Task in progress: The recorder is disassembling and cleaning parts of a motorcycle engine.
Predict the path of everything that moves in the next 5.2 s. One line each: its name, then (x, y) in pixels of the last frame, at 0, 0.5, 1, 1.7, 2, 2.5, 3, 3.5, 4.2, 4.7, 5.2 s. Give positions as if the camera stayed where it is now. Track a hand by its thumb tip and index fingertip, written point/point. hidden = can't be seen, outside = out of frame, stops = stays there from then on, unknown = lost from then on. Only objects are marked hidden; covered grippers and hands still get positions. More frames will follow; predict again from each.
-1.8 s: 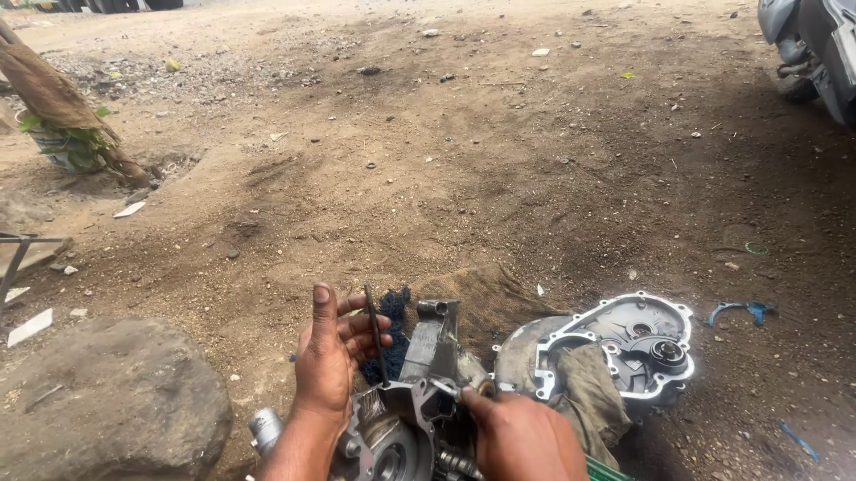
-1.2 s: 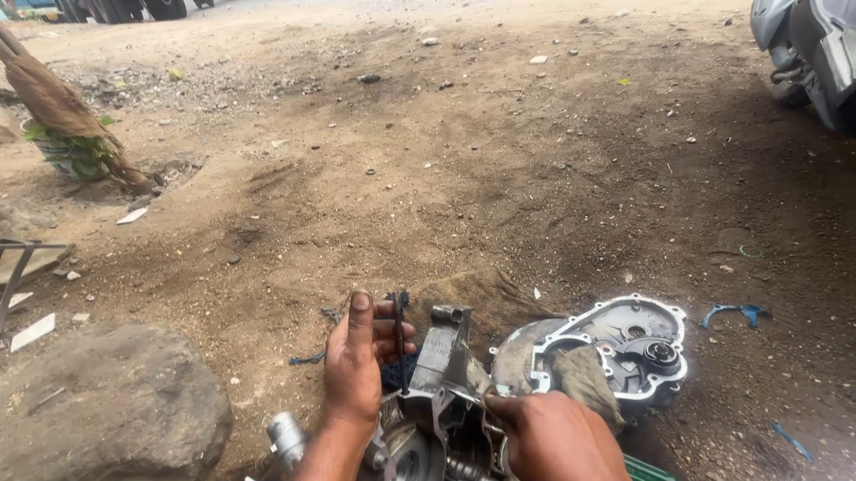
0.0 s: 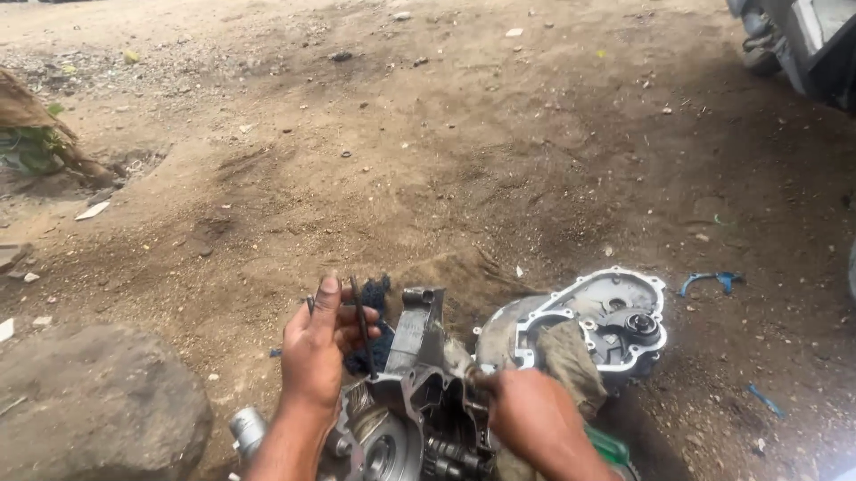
metal crankcase half with long studs: (401, 406) (396, 401) (393, 404) (393, 394) (397, 399) (393, 405) (395, 396) (391, 397) (387, 396) (388, 395) (381, 385)
thin yellow-handled tool: (471, 381) (470, 377) (467, 376) (468, 373) (475, 381) (476, 394) (483, 386) (487, 401) (521, 351) (484, 377) (506, 352)
dirty olive rag: (568, 363) (568, 363) (568, 363) (568, 363) (568, 363) (568, 363) (568, 363) (568, 363) (522, 403) (469, 380) (492, 388)
left hand: (326, 283)/(350, 301) (322, 285)/(346, 302) (319, 279)/(346, 295) (320, 276)/(347, 293) (312, 276)/(340, 292) (298, 278)/(333, 294) (295, 277)/(330, 292) (270, 279)/(313, 294) (269, 277)/(310, 294) (269, 276)/(314, 295) (263, 273)/(308, 293)
right hand: (493, 395)/(473, 388) (494, 398)/(479, 389) (493, 390)/(476, 387) (495, 390)/(473, 378) (501, 397)/(479, 383) (511, 408)/(486, 388) (507, 402)/(490, 389) (508, 420)/(502, 411) (518, 383)/(524, 370) (486, 402)/(475, 382) (506, 390)/(501, 369)

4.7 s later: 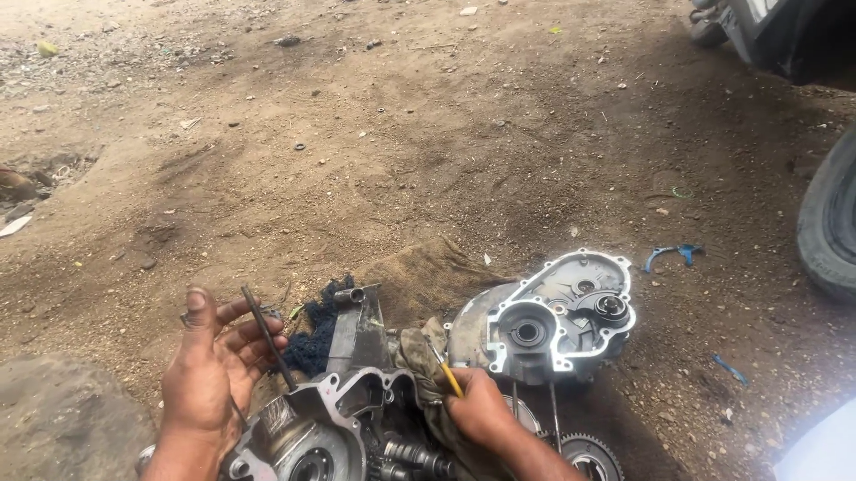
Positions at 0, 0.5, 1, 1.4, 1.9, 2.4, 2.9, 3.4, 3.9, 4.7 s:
thin yellow-handled tool: (448, 374) (468, 347) (445, 381) (457, 374) (437, 387) (459, 344) (448, 385) (456, 371) (442, 384) (442, 387)
dirty olive rag: (432, 381) (456, 386) (439, 387) (458, 398) (456, 367) (450, 399) (450, 432) (442, 416) (441, 418) (447, 414)
left hand: (190, 298)/(252, 311) (183, 295)/(246, 309) (172, 290)/(240, 306) (187, 296)/(247, 309) (177, 295)/(244, 309) (190, 296)/(250, 310) (187, 309)/(247, 318) (178, 305)/(239, 319) stops
right hand: (452, 400)/(440, 380) (471, 386)/(465, 365) (455, 409)/(440, 387) (480, 401)/(471, 394) (455, 407)/(432, 372) (457, 383)/(453, 367) (454, 415)/(441, 416) (453, 409)/(435, 403) (438, 417)/(423, 414) (453, 407)/(458, 403)

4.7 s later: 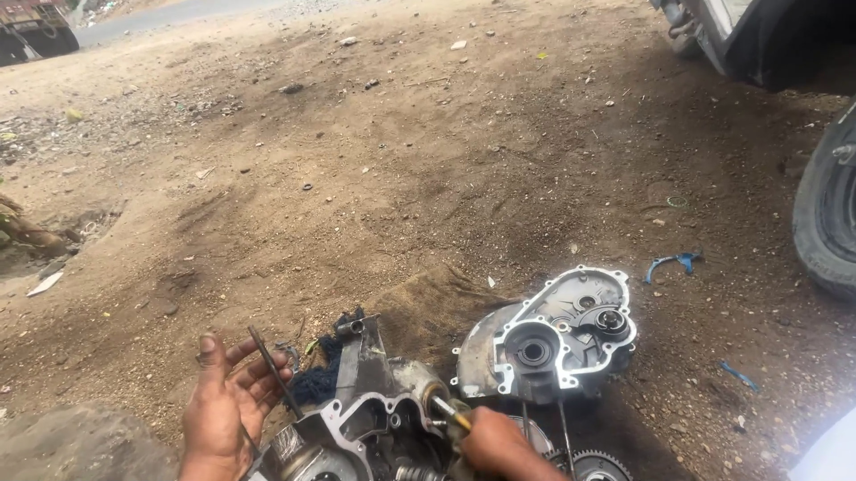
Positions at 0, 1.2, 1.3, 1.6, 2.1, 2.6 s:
metal crankcase half with long studs: (348, 436) (365, 449) (368, 452) (383, 439) stops
thin yellow-handled tool: (455, 414) (456, 364) (446, 373) (430, 388) (421, 415) (431, 387)
left hand: (203, 340)/(256, 349) (282, 347)/(317, 358) (300, 349)/(332, 366) stops
right hand: (466, 434)/(471, 430) (467, 371)/(470, 361) (454, 381)/(456, 370) (439, 397)/(443, 394) (440, 412)/(442, 417) (445, 405)/(449, 414)

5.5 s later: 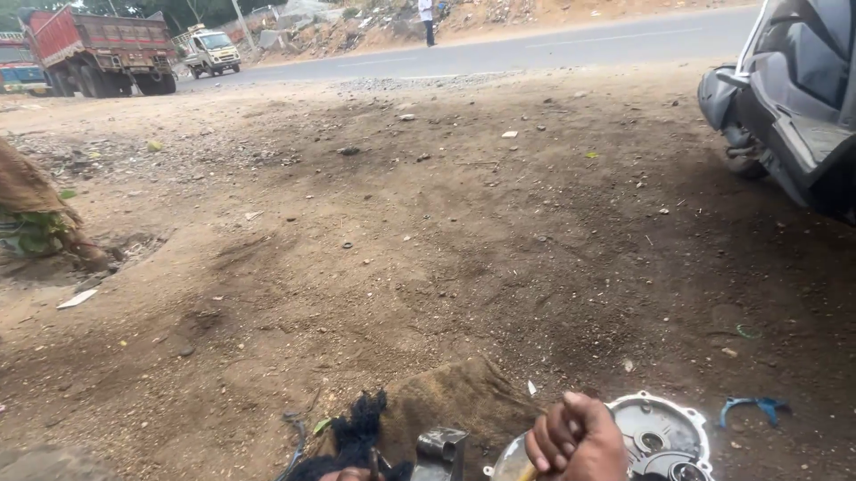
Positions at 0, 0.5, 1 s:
thin yellow-handled tool: (528, 472) (545, 446) (532, 468)
right hand: (589, 389)/(605, 428) (620, 370)/(630, 412) (627, 382)/(640, 426)

